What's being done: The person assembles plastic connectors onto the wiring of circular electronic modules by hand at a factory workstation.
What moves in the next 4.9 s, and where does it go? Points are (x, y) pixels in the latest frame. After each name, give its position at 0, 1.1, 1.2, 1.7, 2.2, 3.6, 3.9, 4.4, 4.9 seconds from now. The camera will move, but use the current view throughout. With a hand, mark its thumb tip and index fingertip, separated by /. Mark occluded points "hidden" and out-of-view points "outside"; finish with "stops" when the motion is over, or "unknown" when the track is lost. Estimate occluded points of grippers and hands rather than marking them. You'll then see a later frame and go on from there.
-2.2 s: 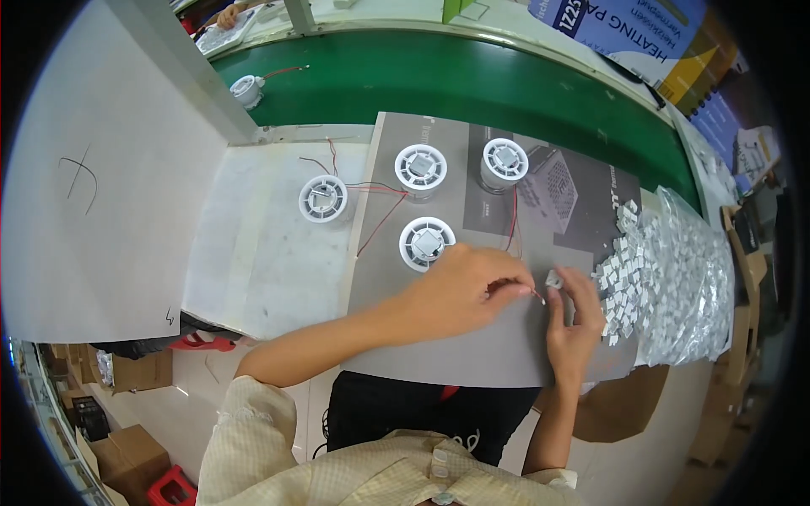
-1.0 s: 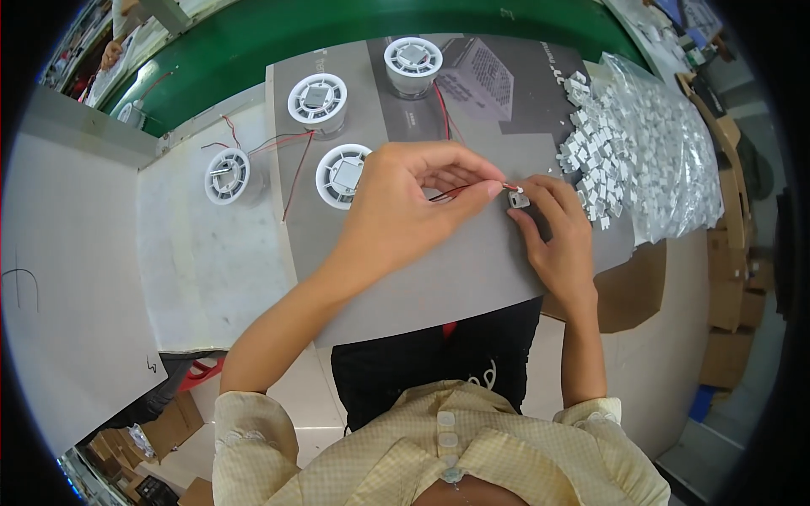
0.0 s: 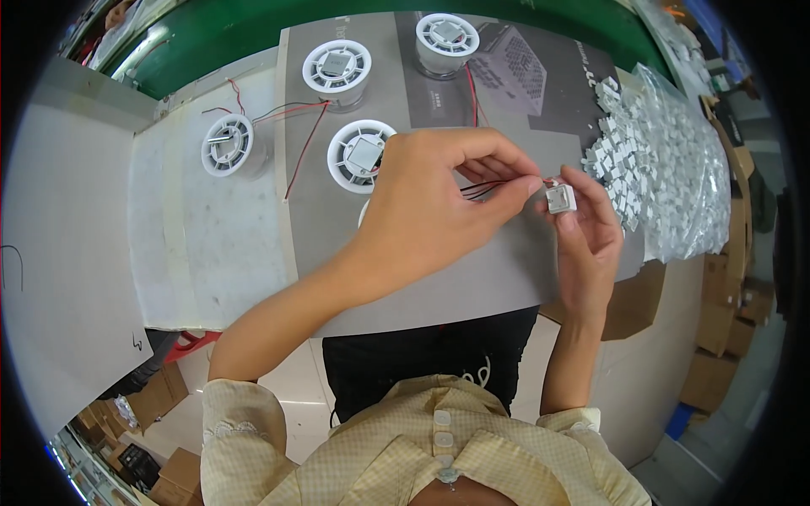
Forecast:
white round module with wires: (366, 213) (361, 215) (361, 216) (366, 212) (370, 208) (384, 266) (375, 271) (378, 264) (164, 48)
small white plastic connector: (559, 197) (547, 183) (537, 189) (538, 193) (518, 209) (430, 245) (422, 259) (435, 244) (179, 34)
left hand: (524, 187)/(525, 173) (525, 194)/(522, 175) (525, 194)/(521, 174) (515, 211)/(516, 154) (499, 224)/(526, 149) (404, 296)/(407, 208) (400, 296)/(399, 220) (390, 293)/(391, 194) (177, 51)/(157, 43)
right hand: (556, 215)/(557, 170) (552, 196)/(561, 156) (543, 200)/(544, 161) (530, 212)/(542, 169) (528, 222)/(533, 186) (448, 258)/(444, 227) (440, 271)/(434, 239) (489, 292)/(497, 230) (615, 208)/(624, 179)

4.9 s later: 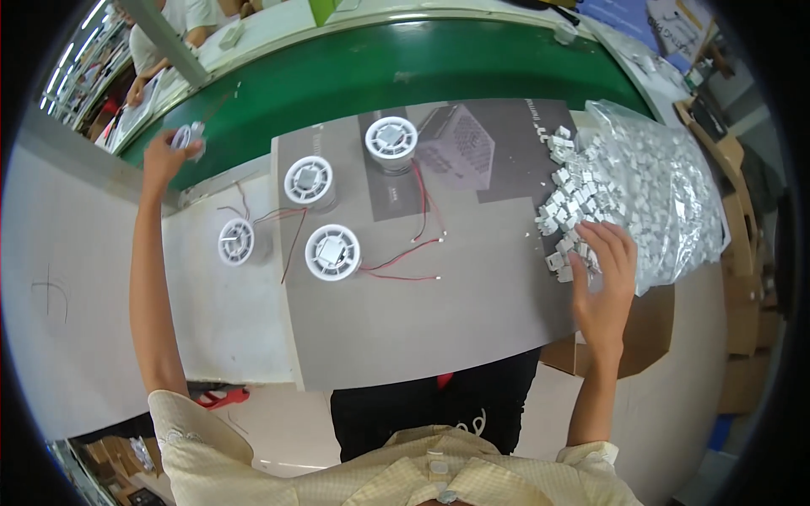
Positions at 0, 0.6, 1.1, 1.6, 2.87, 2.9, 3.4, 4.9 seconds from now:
white round module with wires: (186, 139) (179, 180) stops
small white plastic connector: (197, 129) (191, 165) (191, 165) (191, 165) (191, 165) (191, 165) (191, 165) hidden
white round module with wires: (391, 142) (401, 139) (291, 49) (354, 328) hidden hidden hidden (369, 318)
small white plastic connector: hidden (548, 178) (536, 201) (523, 265) (489, 257) (491, 256) (489, 264) (402, 306)
left hand: (197, 143)/(180, 132) (398, 154)/(423, 107) (337, 59)/(334, 37) (367, 332)/(369, 322) (446, 274)/(452, 270) (447, 272)/(453, 268) (451, 272)/(455, 265) (364, 352)/(359, 287)
right hand: (578, 256)/(580, 228) (557, 189)/(565, 174) (533, 208)/(527, 179) (510, 271)/(509, 242) (488, 264)/(485, 236) (486, 265)/(483, 238) (481, 279)/(490, 238) (418, 316)/(403, 289)

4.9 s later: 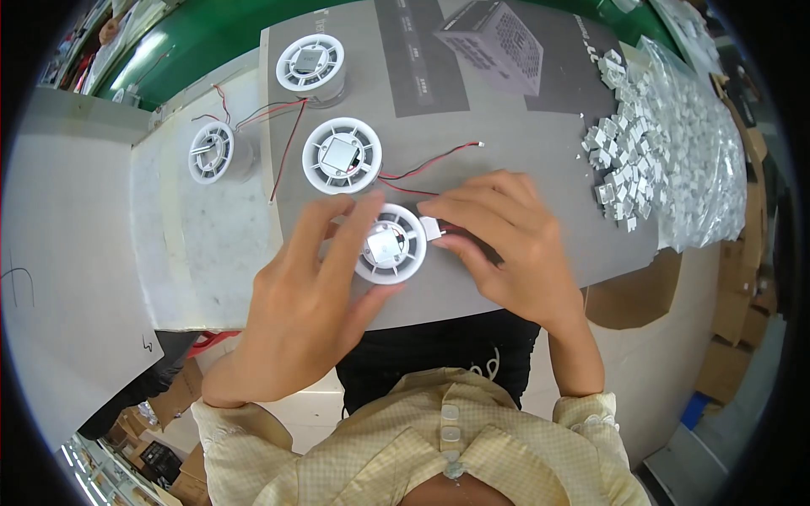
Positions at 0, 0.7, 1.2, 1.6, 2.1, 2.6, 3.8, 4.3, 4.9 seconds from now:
white round module with wires: (389, 244) (375, 253) (357, 259) (364, 259) (156, 80) (172, 67) (137, 88) stops
small white plastic connector: (430, 228) (423, 246) (408, 258) (407, 256) (168, 48) (181, 57) (157, 65) stops
left hand: (379, 287)/(378, 202) (366, 290)/(375, 209) (354, 292)/(357, 211) (358, 298)/(352, 211) (171, 114)/(143, 50) (161, 89)/(165, 50) outside outside outside
right hand: (448, 241)/(434, 207) (430, 257)/(425, 226) (420, 273)/(410, 241) (415, 287)/(397, 246) (509, 285)/(563, 145) (578, 232)/(600, 169) (576, 177)/(584, 159) (562, 193)/(567, 172) (571, 189)/(579, 168)

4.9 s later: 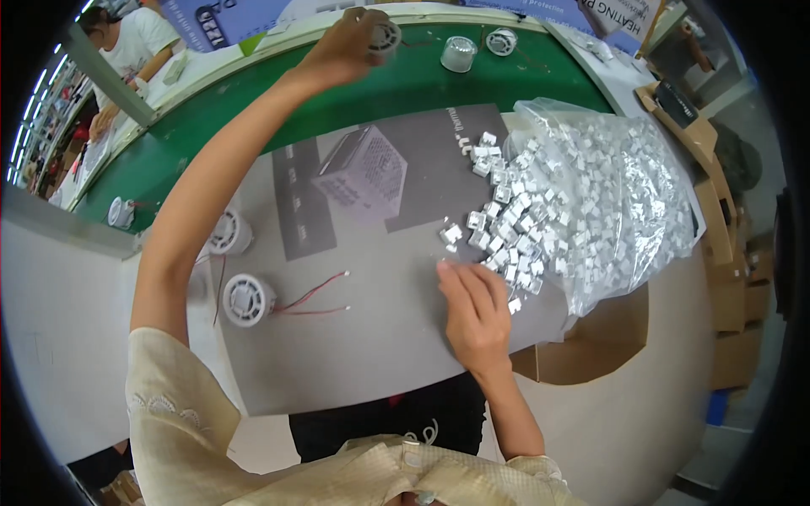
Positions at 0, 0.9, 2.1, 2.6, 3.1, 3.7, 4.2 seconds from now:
white round module with wires: (383, 38) (336, 354) (327, 365) (324, 369) (327, 369) (332, 375) (306, 332)
small white plastic connector: hidden (436, 314) (444, 312) (453, 313) (459, 320) stops
left hand: (376, 56)/(382, 18) (346, 384)/(334, 321) (406, 308)/(415, 304) (419, 322)/(410, 333) (424, 336)/(414, 348) (423, 335)/(415, 336) (421, 328)/(415, 321)
right hand: (451, 286)/(446, 269) (440, 319)/(433, 298) (446, 319)/(444, 296) (448, 326)/(446, 295) (454, 335)/(451, 294) (455, 321)/(449, 297) (456, 311)/(448, 307)

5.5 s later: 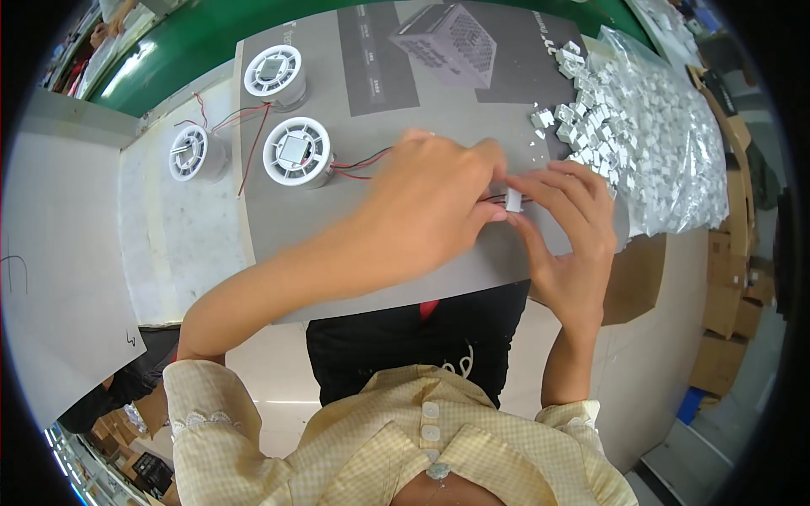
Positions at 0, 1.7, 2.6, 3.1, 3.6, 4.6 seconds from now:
white round module with wires: hidden (408, 230) outside (166, 39) stops
small white plastic connector: (514, 200) (451, 224) outside (181, 24) stops
white round module with wires: hidden outside outside outside outside (477, 286)
small white plastic connector: (542, 119) (542, 119) (542, 119) (525, 128) (457, 144) (533, 237)
left hand: (482, 218)/(482, 185) (418, 269)/(432, 197) (216, 0)/outside outside outside (454, 157)/(497, 230)
right hand: (517, 213)/(519, 182) (458, 244)/(451, 209) (531, 152)/(549, 123) (525, 142)/(528, 114) (471, 157)/(461, 127) (481, 274)/(496, 209)

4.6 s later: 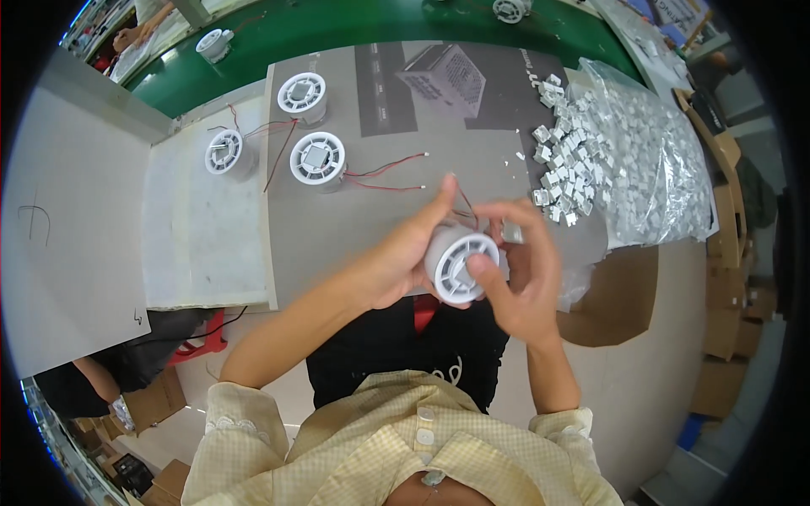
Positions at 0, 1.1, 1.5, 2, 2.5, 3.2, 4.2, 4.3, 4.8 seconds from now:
white round module with wires: (462, 263) hidden hidden (370, 221) (361, 206) hidden (380, 247) (381, 247) hidden
small white plastic connector: (511, 231) hidden hidden (499, 230) (538, 198) (526, 186) (517, 190) (516, 190) (507, 196)
left hand: (450, 170)/(486, 234) (447, 249)/(458, 215) (426, 254)/(448, 229) (416, 249)/(443, 229) (479, 218)/(474, 217) (479, 184)/(475, 182) (487, 199)/(484, 199) (487, 198)/(484, 199) (472, 197)/(466, 192)
right hand: (468, 261)/(481, 209) (478, 234)/(460, 201) (465, 235)/(454, 220) (494, 243)/(474, 225) (527, 210)/(538, 174) (531, 198)/(525, 163) (508, 202)/(519, 166) (507, 201)/(518, 165) (502, 206)/(497, 176)

